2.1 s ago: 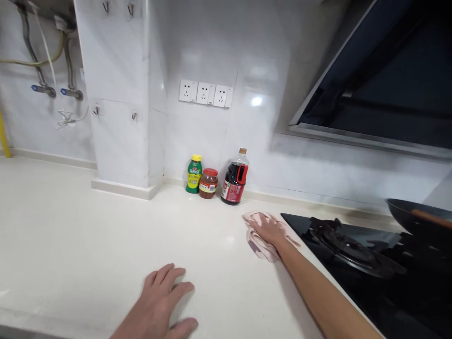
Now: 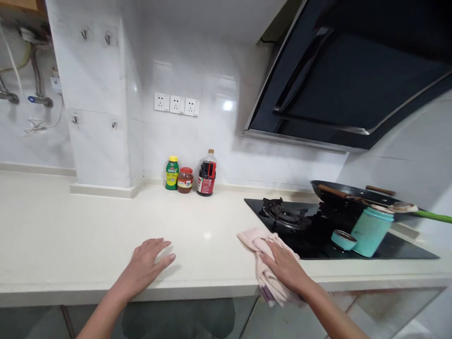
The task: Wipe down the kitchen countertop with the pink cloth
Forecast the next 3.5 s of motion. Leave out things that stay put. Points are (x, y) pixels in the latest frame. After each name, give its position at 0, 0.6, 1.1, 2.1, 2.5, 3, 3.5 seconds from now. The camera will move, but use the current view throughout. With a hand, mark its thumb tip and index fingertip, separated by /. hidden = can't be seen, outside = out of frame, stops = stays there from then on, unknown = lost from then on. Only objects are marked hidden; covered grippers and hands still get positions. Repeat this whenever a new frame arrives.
pink cloth: (267, 264) (222, 230) (197, 212) (227, 224) (177, 237) (235, 256) (217, 262)
left hand: (170, 256)/(170, 246) (175, 270)/(174, 251) (175, 274)/(173, 252) (167, 258)/(164, 240) (159, 250)/(159, 234) (155, 244)/(159, 239) (166, 252)/(167, 242)

